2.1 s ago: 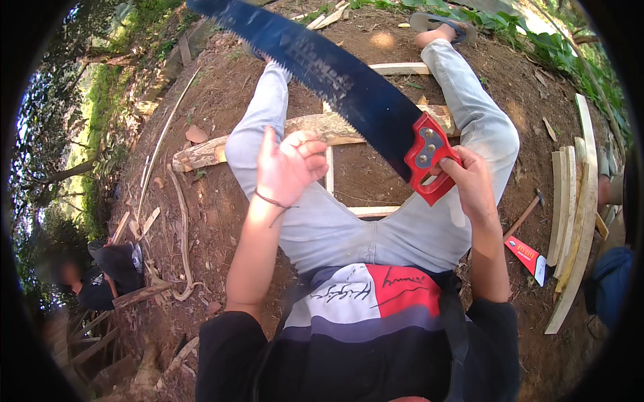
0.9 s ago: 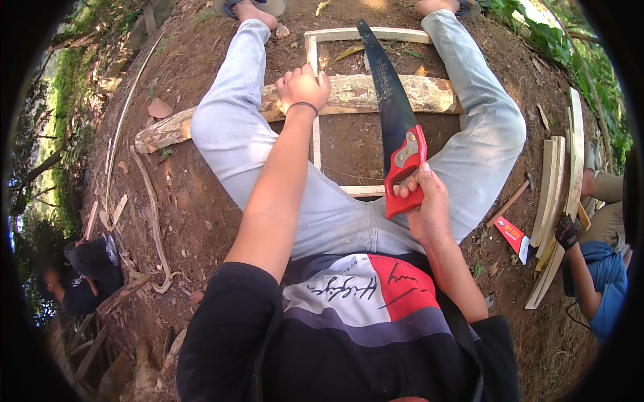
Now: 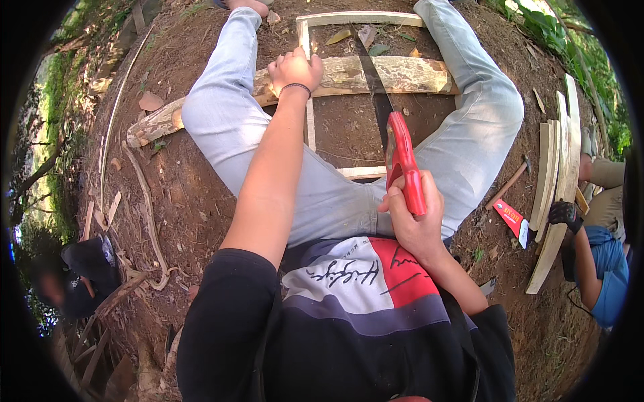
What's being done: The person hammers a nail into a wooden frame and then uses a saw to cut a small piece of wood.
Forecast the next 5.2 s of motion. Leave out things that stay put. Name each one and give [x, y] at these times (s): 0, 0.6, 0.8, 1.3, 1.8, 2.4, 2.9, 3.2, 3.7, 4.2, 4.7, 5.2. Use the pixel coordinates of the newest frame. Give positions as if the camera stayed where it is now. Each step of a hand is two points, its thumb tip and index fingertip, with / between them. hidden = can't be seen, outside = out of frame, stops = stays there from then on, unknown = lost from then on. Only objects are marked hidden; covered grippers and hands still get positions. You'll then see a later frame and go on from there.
hand saw with red handle and blue blade: [387, 113] [403, 142] [411, 146] [421, 145] [400, 120] [421, 144] [424, 149] [422, 144] [421, 144] [408, 141] [484, 127] [474, 112]
left hand: [314, 58]/[300, 58] [314, 55]/[300, 54] [314, 58]/[300, 55] [313, 57]/[299, 57] [315, 58]/[301, 58] [309, 53]/[295, 49] [277, 35]/[276, 46] [260, 39]/[267, 46] [253, 38]/[269, 43] [252, 35]/[266, 37] [306, 38]/[298, 36] [359, 79]/[347, 55]
right hand: [394, 189]/[402, 186] [420, 221]/[425, 219] [434, 229]/[435, 227] [448, 215]/[450, 216] [426, 186]/[428, 187] [450, 207]/[454, 205] [448, 197]/[452, 199] [452, 201]/[456, 204] [448, 205]/[450, 205] [440, 196]/[441, 199] [497, 193]/[497, 190] [501, 180]/[498, 177]

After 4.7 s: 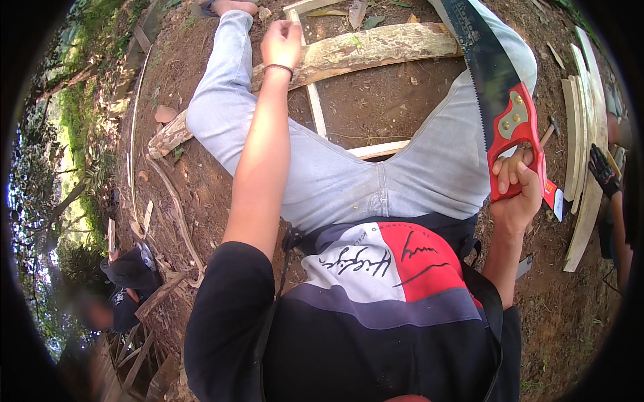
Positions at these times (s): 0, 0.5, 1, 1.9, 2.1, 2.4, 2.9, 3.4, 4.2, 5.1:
hand saw with red handle and blue blade: [497, 85] [484, 71] [503, 58] [512, 50] [576, 82] [557, 101] [534, 116] [540, 122] stops
left hand: [294, 26]/[288, 26] [359, 55]/[342, 34] [353, 63]/[356, 53] [347, 64]/[341, 45] [335, 57]/[333, 46] [332, 54]/[330, 47] [327, 54]/[327, 47] [327, 53]/[327, 48] [311, 47]/[303, 46] [309, 50]/[301, 44]
right hand: [520, 161]/[521, 157] [525, 145]/[522, 142] [507, 134]/[507, 136] [524, 138]/[524, 135] [556, 123]/[557, 128] [529, 142]/[535, 143] [496, 156]/[502, 147] [498, 123]/[518, 118] stops

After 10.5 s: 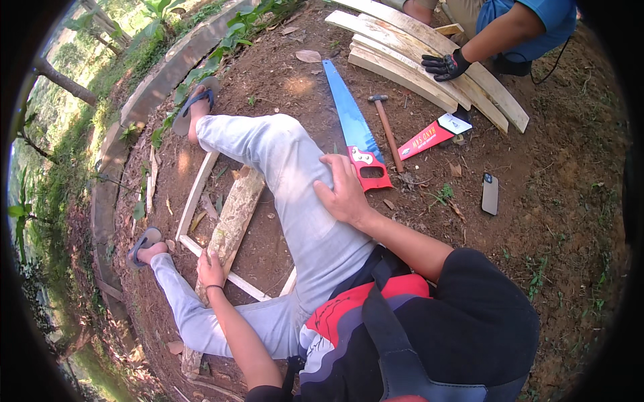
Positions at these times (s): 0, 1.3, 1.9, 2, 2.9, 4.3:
hand saw with red handle and blue blade: [356, 129] [361, 124] [361, 60] [318, 75] [242, 250] [254, 246]
left hand: [212, 253]/[204, 250] [228, 265]/[219, 261] [220, 246]/[219, 249] [217, 245]/[217, 250] [212, 250]/[206, 256] [215, 250]/[207, 255]
right hand: [319, 182]/[326, 159] [378, 183]/[376, 168] [389, 123]/[387, 126] [365, 149]/[360, 152] [286, 261]/[293, 260] [300, 253]/[305, 258]

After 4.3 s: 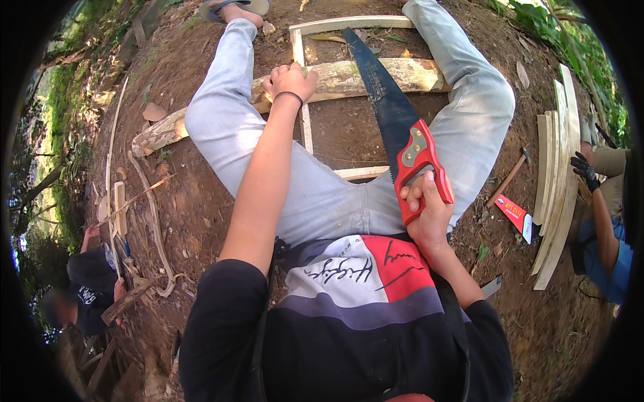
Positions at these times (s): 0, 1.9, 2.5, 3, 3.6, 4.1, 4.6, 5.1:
hand saw with red handle and blue blade: [397, 119] [408, 133] [412, 132] [395, 116] [400, 125] [406, 142] [394, 123] [383, 124]
left hand: [314, 74]/[296, 69] [315, 77]/[297, 68] [315, 74]/[295, 71] [318, 72]/[301, 67] [311, 73]/[300, 65] [310, 72]/[304, 64] [307, 75]/[306, 63] [322, 67]/[305, 57]
right hand: [430, 174]/[424, 181] [441, 190]/[434, 192] [455, 187]/[448, 205] [428, 167]/[424, 177] [433, 175]/[427, 186] [443, 190]/[436, 209] [437, 168]/[427, 182] [388, 194]/[403, 197]

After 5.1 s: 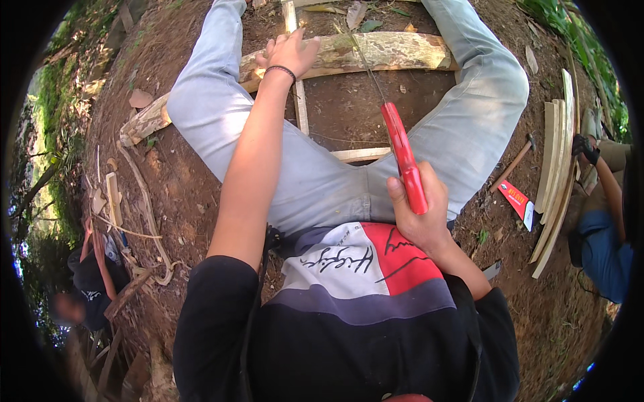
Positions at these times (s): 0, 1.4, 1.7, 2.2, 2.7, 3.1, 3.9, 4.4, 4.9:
hand saw with red handle and blue blade: [385, 105] [379, 129] [386, 149] [396, 151] [387, 153] [379, 156] [378, 155] [386, 152] [385, 154]
left hand: [315, 41]/[297, 31] [333, 32]/[324, 37] [339, 43]/[328, 55] [336, 48]/[327, 53] [337, 54]/[323, 66] [337, 52]/[326, 67] [334, 56]/[322, 69] [338, 56]/[324, 66] [334, 52]/[323, 62]
right hand: [390, 182]/[406, 185] [382, 215]/[401, 211] [396, 255]/[414, 242] [409, 257]/[427, 241] [395, 260]/[417, 250] [380, 255]/[402, 254] [397, 257]/[406, 253] [401, 251]/[412, 249] [400, 260]/[413, 253]

